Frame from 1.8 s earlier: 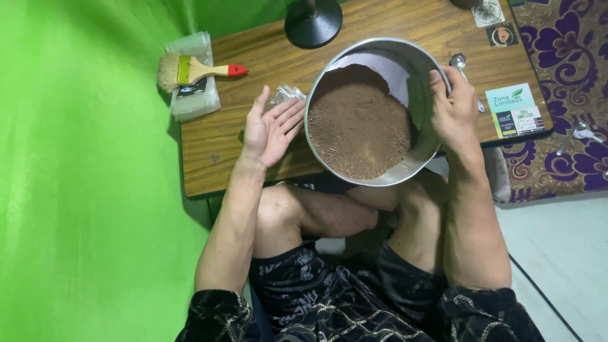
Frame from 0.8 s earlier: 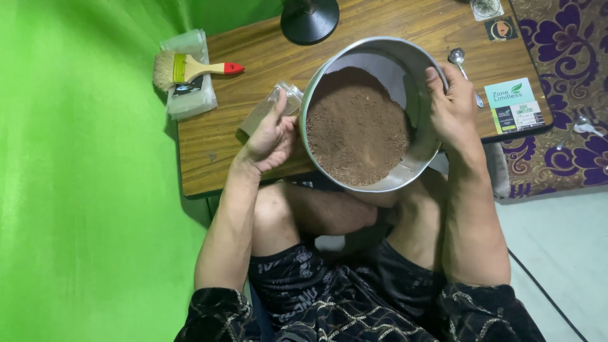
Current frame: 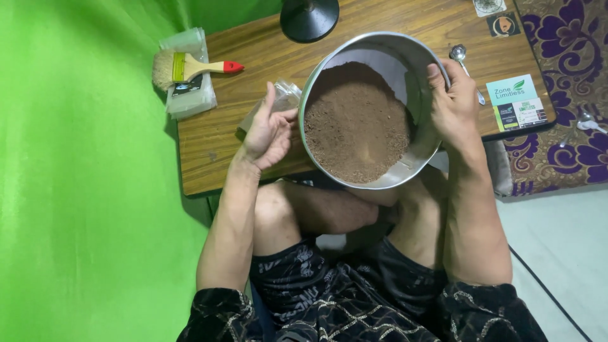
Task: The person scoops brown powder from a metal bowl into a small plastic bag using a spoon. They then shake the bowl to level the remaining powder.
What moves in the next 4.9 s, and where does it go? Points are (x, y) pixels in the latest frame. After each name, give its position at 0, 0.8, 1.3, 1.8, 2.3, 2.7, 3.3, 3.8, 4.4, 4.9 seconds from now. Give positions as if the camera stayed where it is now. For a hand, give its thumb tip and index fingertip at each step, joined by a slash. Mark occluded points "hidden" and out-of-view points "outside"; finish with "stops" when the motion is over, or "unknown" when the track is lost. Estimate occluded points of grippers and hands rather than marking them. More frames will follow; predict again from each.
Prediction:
metal bowl of brown powder: (373, 111) (373, 114) (371, 113) (368, 117) (369, 118) (371, 118) (365, 124) stops
left hand: (263, 88)/(310, 112) (269, 90)/(314, 119) (263, 88)/(313, 111) (254, 87)/(309, 103) (255, 86)/(306, 98) (266, 88)/(311, 114) (255, 86)/(306, 94) (266, 90)/(312, 116) (252, 87)/(303, 97) (268, 93)/(317, 119)
right hand: (427, 67)/(425, 69) (423, 68)/(422, 71) (422, 68)/(421, 70) (416, 72)/(417, 73) (416, 72)/(418, 73) (418, 71)/(419, 72) (410, 73)/(410, 73) stops

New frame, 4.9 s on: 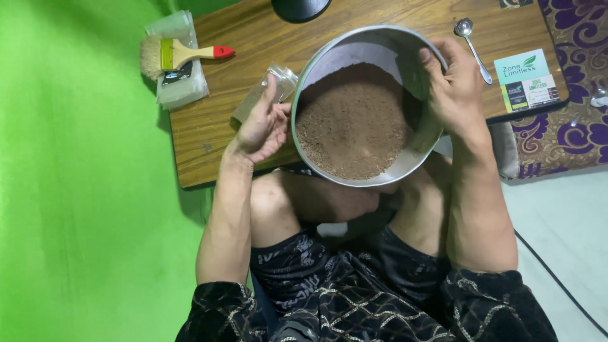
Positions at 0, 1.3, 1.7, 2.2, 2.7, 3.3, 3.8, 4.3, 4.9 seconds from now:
metal bowl of brown powder: (369, 105) (373, 103) (368, 103) (369, 102) (372, 101) (372, 96) (378, 80) (379, 81) (380, 85)
left hand: (263, 77)/(316, 104) (255, 74)/(305, 104) (237, 74)/(292, 76) (249, 77)/(299, 90) (256, 77)/(313, 98) (267, 85)/(292, 122) (266, 81)/(285, 108) (241, 72)/(299, 75) (271, 83)/(292, 126)
right hand: (420, 50)/(421, 51) (424, 48)/(425, 51) (417, 50)/(421, 51) (419, 50)/(421, 52) (420, 49)/(423, 51) (424, 48)/(425, 51) (441, 38)/(440, 47) stops

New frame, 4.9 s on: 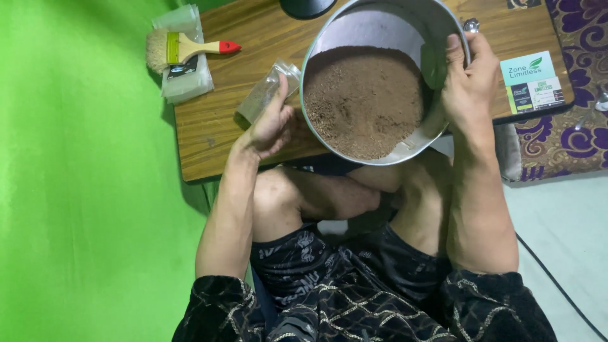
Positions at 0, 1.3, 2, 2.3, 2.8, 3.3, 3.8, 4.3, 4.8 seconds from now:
metal bowl of brown powder: (384, 81) (376, 82) (376, 78) (375, 74) (376, 78) (374, 73) (377, 73) stops
left hand: (274, 77)/(295, 121) (273, 75)/(317, 80) (254, 70)/(318, 73) (247, 68)/(305, 64) (260, 70)/(318, 76) (264, 72)/(308, 76) (242, 68)/(302, 68) (260, 72)/(325, 79) (270, 76)/(298, 74)

